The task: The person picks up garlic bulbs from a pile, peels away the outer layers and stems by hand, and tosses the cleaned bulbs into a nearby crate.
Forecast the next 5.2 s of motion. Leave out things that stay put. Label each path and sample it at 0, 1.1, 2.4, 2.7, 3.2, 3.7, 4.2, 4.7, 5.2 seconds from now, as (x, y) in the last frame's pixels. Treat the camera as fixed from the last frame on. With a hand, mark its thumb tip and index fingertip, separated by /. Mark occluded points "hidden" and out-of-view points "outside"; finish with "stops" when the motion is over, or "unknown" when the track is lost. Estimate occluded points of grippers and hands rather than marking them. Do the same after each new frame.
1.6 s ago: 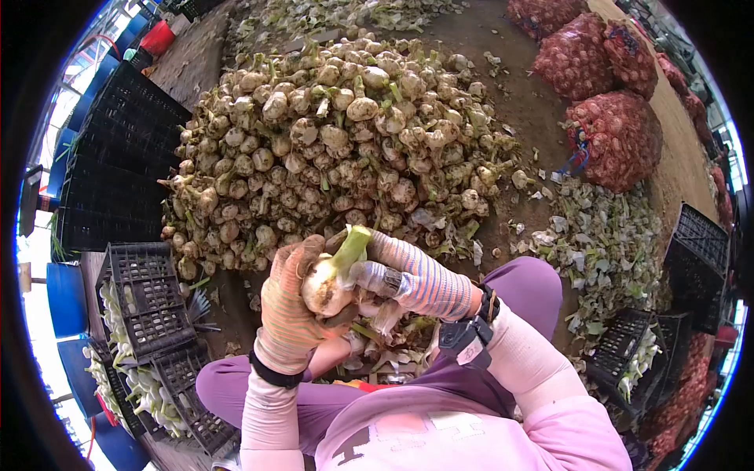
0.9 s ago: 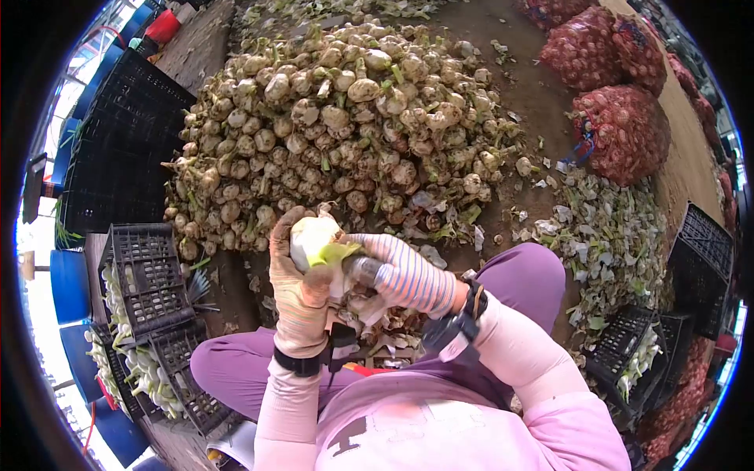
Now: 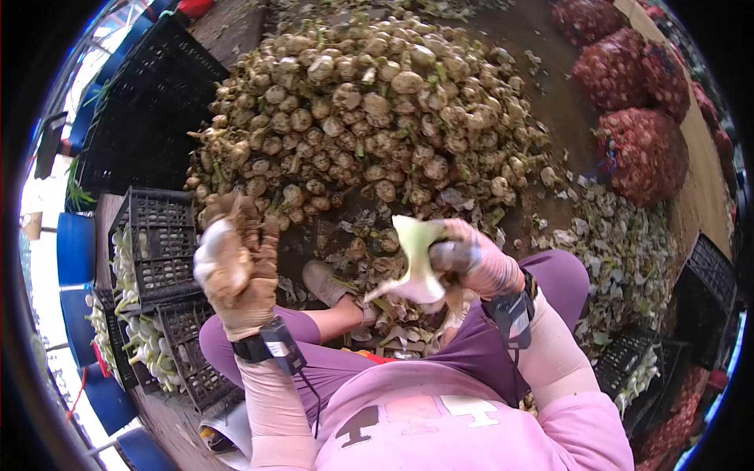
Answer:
garlic bulb: (222, 257) (297, 263) hidden hidden hidden hidden hidden hidden hidden
garlic bulb: hidden hidden (382, 233) (373, 229) (378, 254) (379, 259) (347, 244) (321, 231) (134, 316)
left hand: (207, 244)/(224, 209) (277, 251)/(305, 232) (382, 240)/(380, 224) (396, 238)/(391, 219) (388, 269)/(376, 224) (384, 262)/(374, 225) (383, 245)/(373, 234) (282, 224)/(295, 217) (138, 316)/(144, 304)
right hand: (430, 259)/(402, 251) (366, 258)/(363, 220) (416, 257)/(408, 238) (403, 258)/(414, 242) (397, 234)/(383, 239) (411, 237)/(396, 229) (405, 231)/(392, 220) (407, 311)/(397, 302) (407, 333)/(391, 320)

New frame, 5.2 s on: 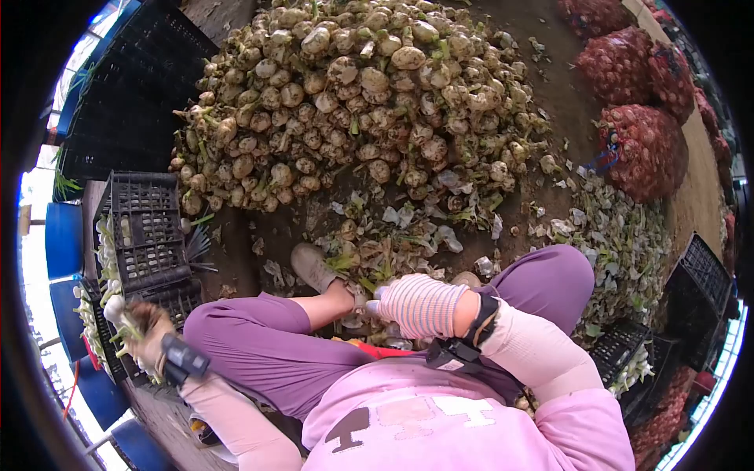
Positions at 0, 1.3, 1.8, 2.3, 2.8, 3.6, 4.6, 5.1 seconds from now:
garlic bulb: hidden (356, 203) (395, 228) (395, 252) (380, 248) (333, 266) (304, 244) (335, 257)
left hand: (120, 310)/(126, 296) (347, 207)/(348, 191) (410, 254)/(390, 191) (378, 254)/(391, 207) (341, 209)/(405, 196) (296, 229)/(333, 185) (268, 221)/(309, 200) (308, 234)/(335, 219)
right hand: (403, 325)/(387, 310) (422, 202)/(420, 189) (417, 200)/(396, 213) (440, 260)/(415, 240) (427, 244)/(402, 231) (462, 198)/(442, 185) (388, 262)/(372, 256) (381, 194)/(375, 184)

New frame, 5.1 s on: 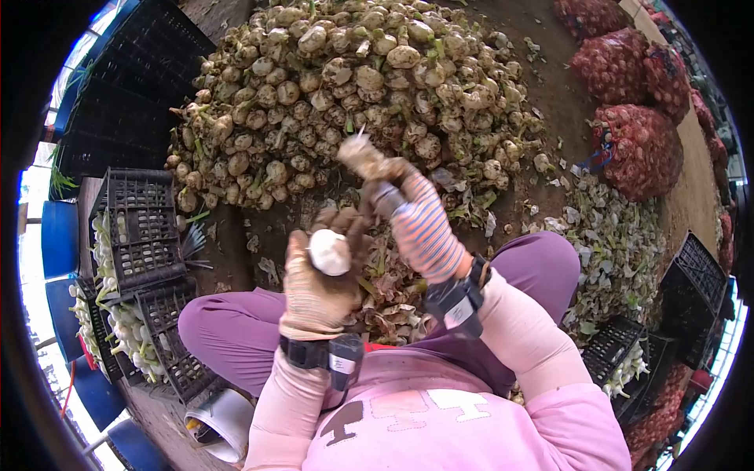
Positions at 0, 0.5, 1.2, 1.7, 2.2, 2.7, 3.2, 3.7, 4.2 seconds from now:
garlic bulb: hidden hidden (374, 206) (364, 222) (367, 226) (365, 220) (350, 239) (367, 235) (363, 263)
left hand: (302, 228)/(329, 214) (266, 194)/(271, 187) (383, 209)/(386, 184) (384, 248)/(360, 195) (400, 248)/(363, 202) (316, 199)/(356, 184) (329, 267)/(332, 198) (380, 253)/(355, 210) (317, 245)/(363, 190)
right hand: (375, 189)/(369, 178) (393, 285)/(379, 264) (402, 224)/(413, 206) (380, 214)/(370, 226) (390, 206)/(371, 201) (400, 209)/(383, 202) (432, 177)/(417, 163) (390, 221)/(387, 207) (444, 165)/(433, 158)

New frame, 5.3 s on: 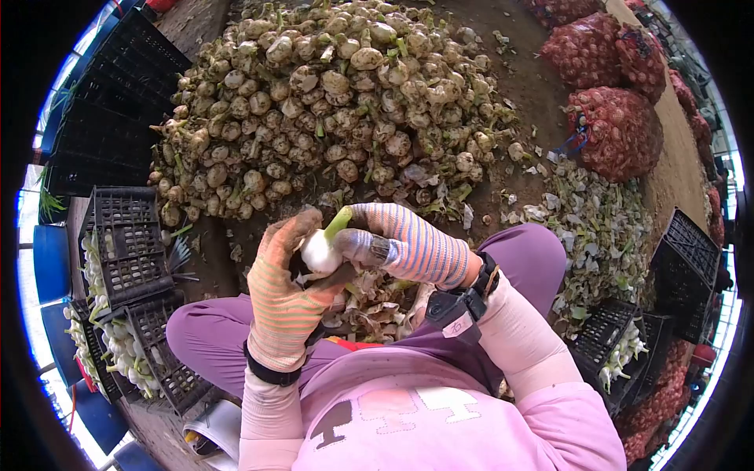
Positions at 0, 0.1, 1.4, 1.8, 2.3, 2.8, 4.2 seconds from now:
garlic bulb: (322, 252) (322, 259) (279, 217) (305, 218) (293, 240) (76, 276) hidden
left hand: (347, 271)/(313, 218) (345, 273)/(315, 223) (240, 224)/(255, 211) (282, 228)/(291, 221) (258, 239)/(276, 228) (80, 275)/(85, 253) (328, 227)/(336, 178)
right hand: (338, 241)/(324, 242) (342, 245)/(329, 249) (379, 203)/(345, 192) (317, 234)/(313, 208) (316, 204)/(313, 202) (340, 287)/(330, 271) (349, 185)/(338, 205)

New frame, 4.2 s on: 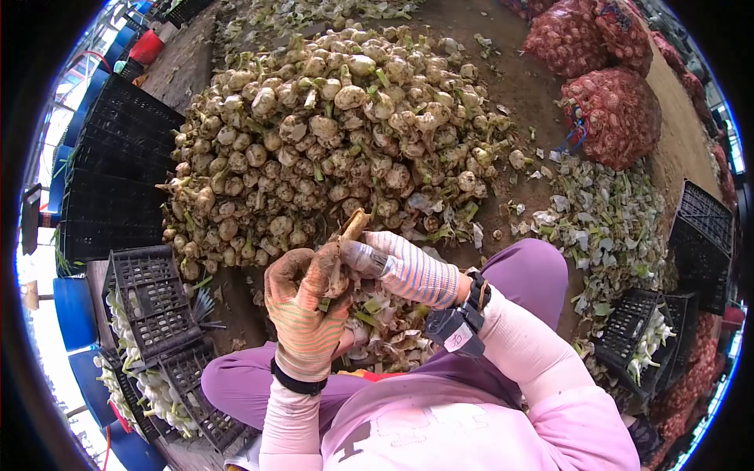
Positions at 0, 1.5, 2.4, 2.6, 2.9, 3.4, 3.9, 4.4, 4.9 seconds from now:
garlic bulb: (331, 273) (291, 275) (104, 360) hidden hidden hidden hidden hidden hidden
garlic bulb: hidden hidden hidden hidden hidden (271, 225) (317, 263) (333, 291) (321, 252)
left hand: (333, 286)/(330, 248) (261, 272)/(267, 264) (129, 361)/(121, 352) (181, 270)/(175, 253) (285, 240)/(271, 232) (286, 226)/(272, 216) (342, 273)/(314, 240) (353, 296)/(315, 258) (297, 267)/(321, 234)
right hand: (343, 252)/(337, 269) (357, 335)/(336, 322) (367, 307)/(355, 283) (363, 308)/(347, 284) (346, 278)/(335, 246) (363, 279)/(357, 251) (351, 265)/(356, 251) (351, 265)/(334, 257) (357, 260)/(337, 250)

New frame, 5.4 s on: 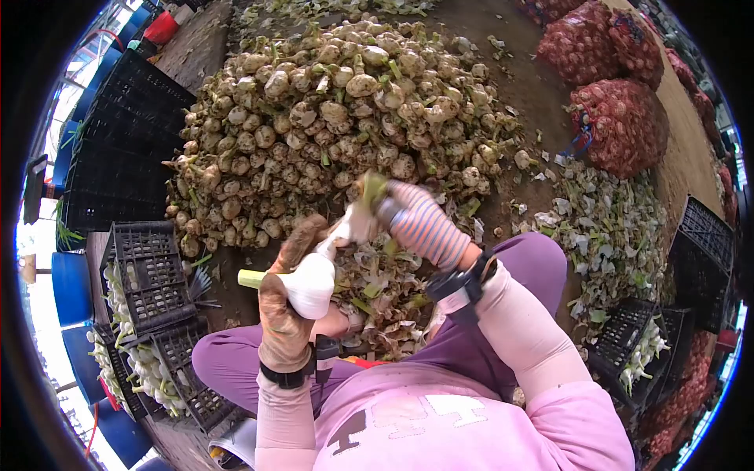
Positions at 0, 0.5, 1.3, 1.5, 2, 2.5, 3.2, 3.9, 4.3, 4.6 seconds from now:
garlic bulb: (310, 284) (233, 272) (293, 265) (254, 282) (132, 378) hidden hidden hidden hidden hidden
garlic bulb: (356, 195) (356, 195) (356, 195) (356, 195) (356, 195) (354, 195) (361, 215) (344, 270) (349, 231) (350, 240)
left hand: (266, 279)/(312, 224) (200, 277)/(229, 246) (261, 274)/(290, 245) (236, 271)/(258, 238) (123, 368)/(125, 347) (366, 196)/(338, 192) (372, 244)/(345, 206) (287, 249)/(348, 222) (357, 241)/(340, 208) (318, 223)/(339, 210)
right hand: (377, 210)/(365, 208) (369, 299)/(337, 264) (320, 285)/(328, 291) (360, 243)/(337, 244) (346, 302)/(341, 286) (359, 258)/(358, 240) (381, 194)/(362, 212) (375, 264)/(360, 239) (366, 259)/(351, 240) (380, 245)/(360, 241)

